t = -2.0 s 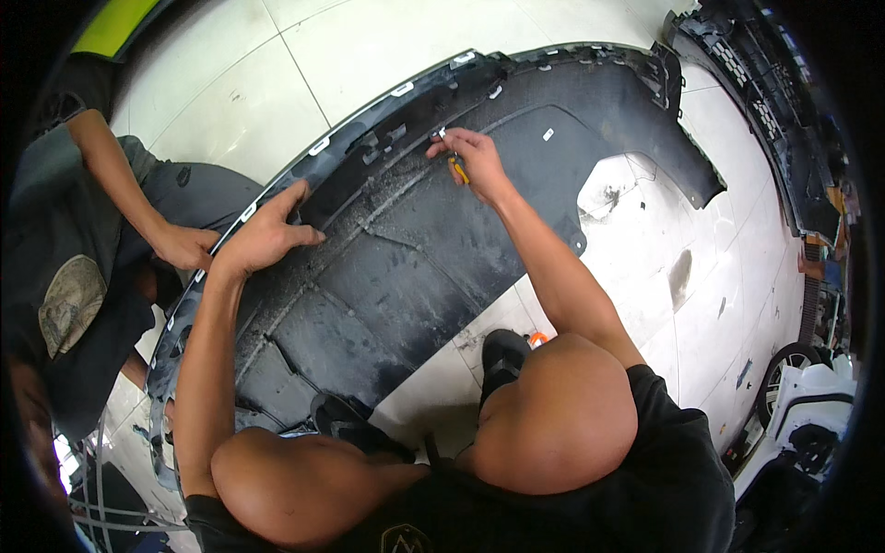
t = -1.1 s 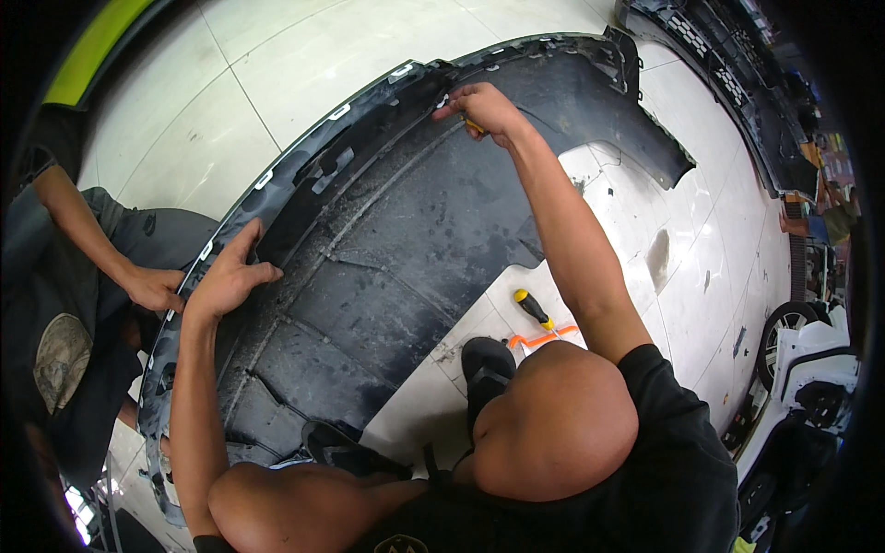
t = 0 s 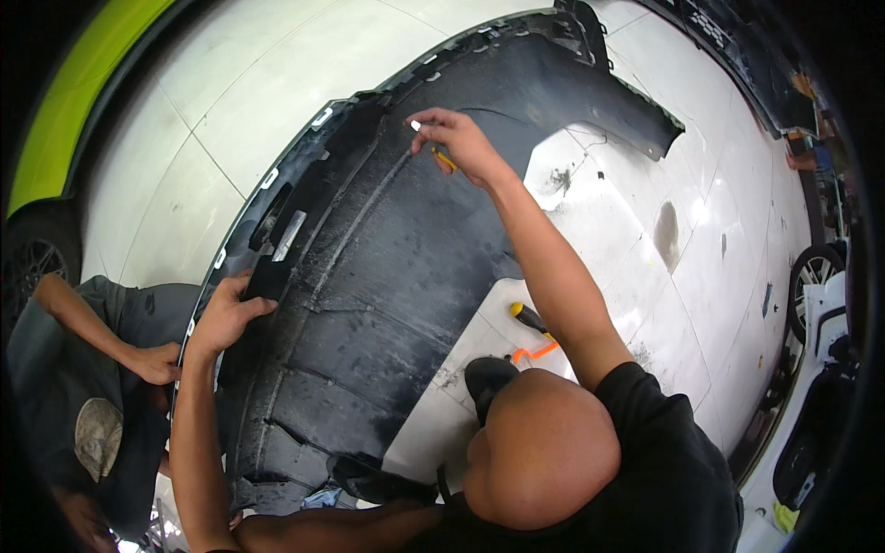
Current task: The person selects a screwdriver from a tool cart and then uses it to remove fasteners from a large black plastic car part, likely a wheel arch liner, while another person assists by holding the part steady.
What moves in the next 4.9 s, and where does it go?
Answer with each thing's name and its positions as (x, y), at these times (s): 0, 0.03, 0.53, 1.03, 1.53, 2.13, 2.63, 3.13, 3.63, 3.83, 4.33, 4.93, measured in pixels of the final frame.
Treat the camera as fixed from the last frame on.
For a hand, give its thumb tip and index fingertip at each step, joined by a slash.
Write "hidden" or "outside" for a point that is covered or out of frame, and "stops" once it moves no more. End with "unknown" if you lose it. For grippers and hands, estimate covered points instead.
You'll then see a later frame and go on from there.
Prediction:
small yellow and grey screwdriver: (440, 155) (443, 151) (456, 94) (450, 110) (457, 91) (448, 99) (444, 100) (439, 103) (448, 108) (453, 110) stops
large black plastic car bumper: (380, 249) (384, 249) (391, 242) (387, 242) (390, 244) (389, 240) (387, 242) (385, 243) (384, 246) (387, 244) (390, 240) (407, 217)
left hand: (270, 306)/(273, 292) (271, 307)/(275, 292) (268, 302)/(272, 285) (266, 309)/(271, 288) (270, 311)/(276, 293) (267, 307)/(268, 275) (272, 313)/(277, 283) (272, 315)/(279, 280) (270, 314)/(268, 275) (273, 315)/(274, 290) (297, 256)/(295, 218) (356, 166)/(339, 147)
right hand: (422, 128)/(412, 128) (425, 122)/(418, 125) (446, 64)/(436, 66) (441, 84)/(433, 86) (440, 75)/(436, 77) (435, 79)/(430, 82) (436, 83)/(432, 82) (434, 83)/(430, 86) (440, 87)/(435, 89) (444, 88)/(438, 89) stops

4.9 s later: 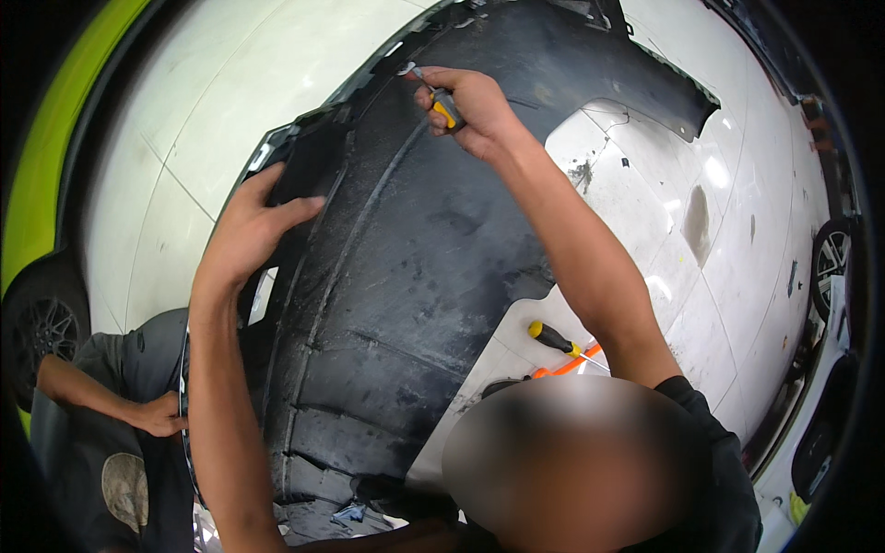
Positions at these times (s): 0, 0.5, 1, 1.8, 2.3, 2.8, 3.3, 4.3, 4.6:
small yellow and grey screwdriver: (441, 105) (428, 105) (420, 107) (458, 83) (467, 75) (468, 71) (476, 71) (449, 86) (425, 109)
large black plastic car bumper: (394, 252) (395, 243) (382, 246) (379, 267) (367, 274) stops
left hand: (320, 203)/(302, 174) (318, 212)/(295, 175) (317, 238)/(301, 175) (321, 227)/(333, 174) (322, 228)/(331, 170) (323, 228)/(329, 167) (320, 233)/(329, 167) (315, 229)/(329, 165) (302, 227)/(325, 162)
right hand: (427, 75)/(412, 80) (422, 81)/(413, 81) (416, 73)/(410, 81) (436, 64)/(427, 72) (437, 66)/(430, 69) (439, 65)/(426, 78) (433, 68)/(423, 80) (432, 70)/(426, 69) (417, 81)/(405, 89)

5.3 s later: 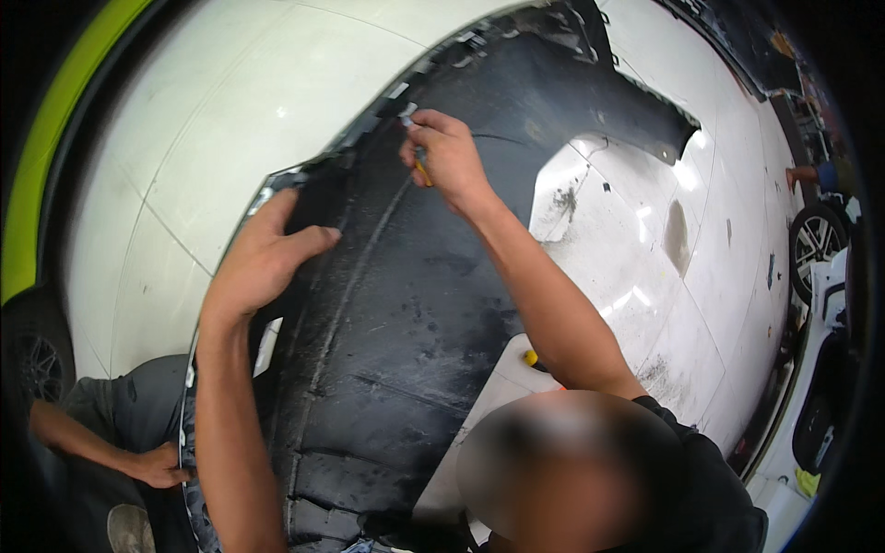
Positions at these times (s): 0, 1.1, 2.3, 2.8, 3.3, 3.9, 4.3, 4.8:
small yellow and grey screwdriver: (420, 162) (415, 151) (399, 145) (402, 143) (409, 149) (416, 157) (422, 163) (390, 163)
left hand: (326, 233)/(313, 195) (292, 257)/(280, 212) (299, 251)/(300, 224) (303, 246)/(306, 216) (303, 247)/(297, 232) (286, 260)/(293, 223) (277, 252)/(290, 215) (293, 254)/(304, 219)
right hand: (411, 126)/(397, 128) (401, 117)/(392, 121) (388, 107)/(384, 123) (400, 109)/(393, 122) (392, 116)/(385, 129) (377, 108)/(375, 132) (402, 130)/(394, 136) (388, 124)/(373, 127)

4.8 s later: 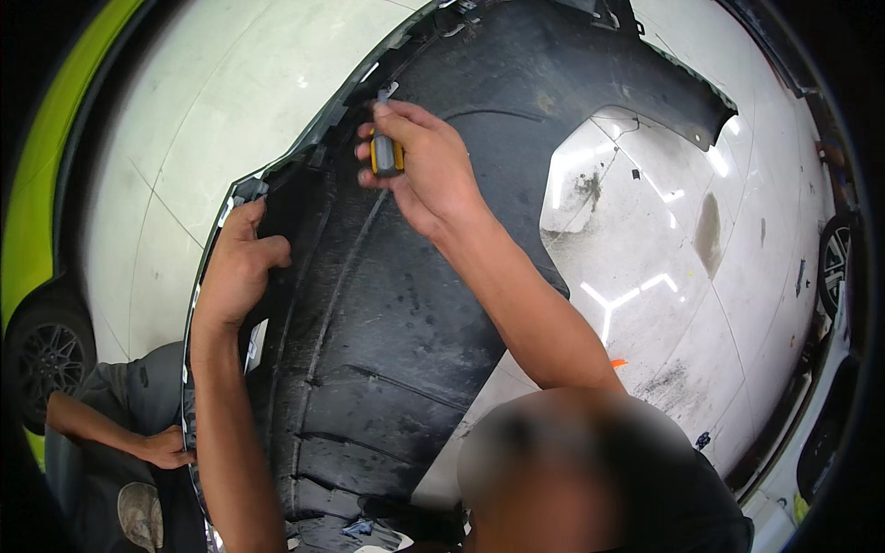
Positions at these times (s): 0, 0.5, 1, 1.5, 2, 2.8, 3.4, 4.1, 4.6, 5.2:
small yellow and grey screwdriver: (386, 148) (439, 94) (427, 75) (433, 100) (447, 87) (435, 93) (425, 97) (432, 107) (427, 108) (442, 91)
large black plastic car bumper: (389, 279) (378, 288) (376, 294) (376, 291) (376, 293) (372, 303) (371, 308) (372, 301) (376, 298) (371, 306)
left hand: (284, 250)/(296, 211) (286, 245)/(276, 236) (293, 241)/(297, 226) (290, 239)/(298, 217) (288, 241)/(303, 203) (297, 236)/(307, 204) (295, 234)/(296, 210) (303, 251)/(311, 178) (299, 248)/(306, 181) (295, 243)/(298, 176)
right hand: (380, 105)/(368, 109) (410, 70)/(407, 82) (402, 65)/(420, 81) (411, 83)/(414, 97) (422, 68)/(426, 79) (410, 69)/(432, 85) (413, 79)/(417, 97) (411, 84)/(408, 95) (407, 81)/(404, 97) (415, 66)/(426, 93)

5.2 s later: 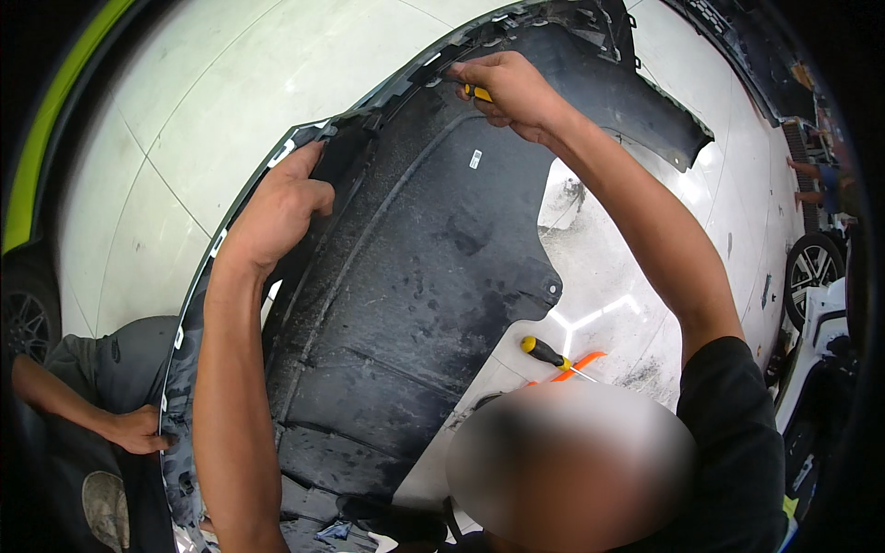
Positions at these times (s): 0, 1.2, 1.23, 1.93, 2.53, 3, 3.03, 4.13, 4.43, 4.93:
small yellow and grey screwdriver: (474, 91) (452, 95) (456, 93) (472, 104) (467, 103) (461, 102) (460, 105) (426, 104) (417, 108) (419, 111)
large black plastic car bumper: (389, 276) (390, 268) (392, 266) (393, 270) (381, 285) (375, 313) (376, 312) (407, 262) stops
left hand: (327, 203)/(328, 146) (325, 210)/(345, 136) (324, 210)/(344, 138) (316, 206)/(321, 151) (331, 200)/(329, 141) (348, 207)/(371, 150) (347, 204)/(371, 148) (307, 235)/(316, 180) (307, 236)/(321, 177) (316, 212)/(337, 169)
right hand: (454, 66)/(459, 91) (440, 77)/(431, 86) (444, 78)/(433, 85) (460, 81)/(443, 86) (453, 84)/(441, 101) (457, 73)/(450, 79) (460, 77)/(453, 86) (428, 111)/(426, 116) (419, 111)/(435, 92) (415, 115)/(431, 93)

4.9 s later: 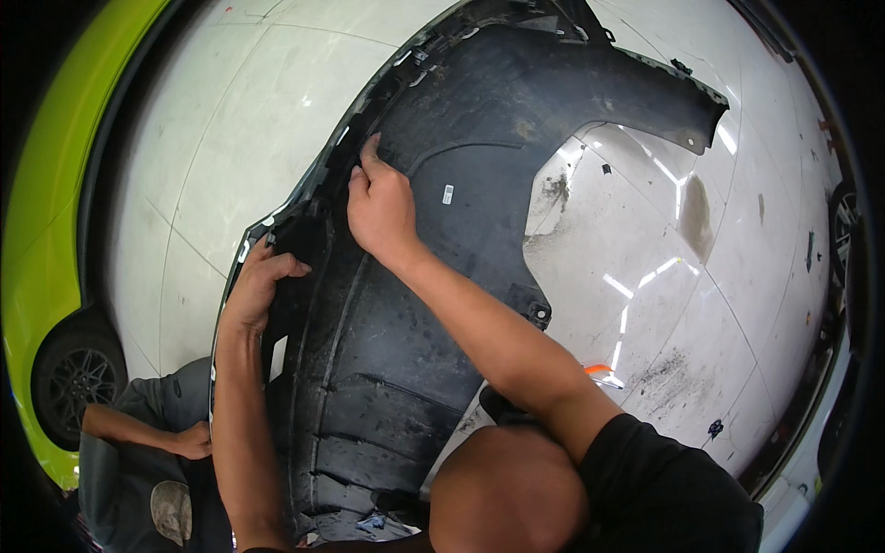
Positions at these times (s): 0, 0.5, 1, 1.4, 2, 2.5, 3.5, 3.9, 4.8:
small yellow and grey screwdriver: (363, 165) (365, 167) (351, 151) (350, 153) (348, 169) (335, 168) (397, 168) (399, 183) (382, 148)
large black plastic car bumper: (380, 304) (384, 303) (385, 303) (363, 302) (353, 296) (364, 290) (382, 314) (377, 314) (379, 330)
left hand: (293, 284)/(309, 236) (282, 270)/(294, 226) (268, 278)/(279, 235) (236, 286)/(243, 260) (200, 294)/(213, 272) (214, 290)/(225, 274) (289, 223)/(305, 217) (273, 224)/(302, 225) (292, 221)/(318, 202)
right hand: (359, 172)/(376, 138) (368, 179)/(380, 141) (361, 154)/(348, 150) (350, 157)/(338, 152) (343, 154)/(330, 153) (333, 158)/(323, 161) (384, 144)/(377, 141) (383, 146)/(373, 149) (378, 126)/(372, 131)

